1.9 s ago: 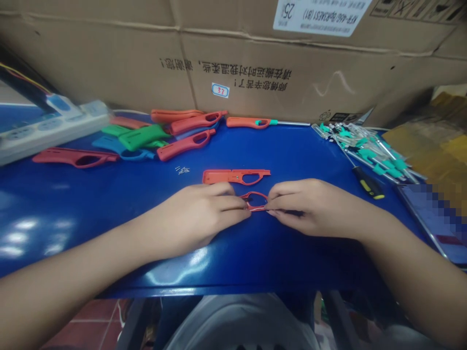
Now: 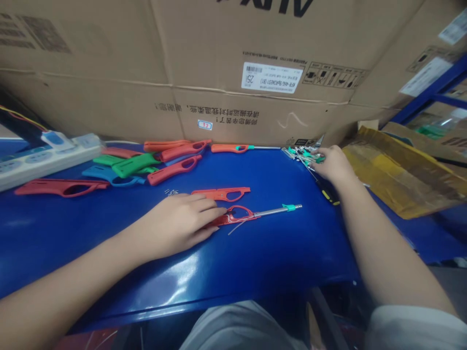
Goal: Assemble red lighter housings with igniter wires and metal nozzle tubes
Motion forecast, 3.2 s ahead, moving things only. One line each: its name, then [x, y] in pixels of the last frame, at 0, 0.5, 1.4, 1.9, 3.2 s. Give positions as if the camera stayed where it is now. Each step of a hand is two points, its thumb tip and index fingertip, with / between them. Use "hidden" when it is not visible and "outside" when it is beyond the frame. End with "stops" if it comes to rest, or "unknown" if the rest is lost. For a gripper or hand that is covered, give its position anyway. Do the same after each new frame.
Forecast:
small teal plastic part: hidden hidden [272, 179] [258, 186] [268, 194]
right hand: [311, 163]/[311, 155] [311, 167]/[315, 159] [277, 174]/[271, 177] [261, 190]/[254, 181] [260, 188]/[264, 185]

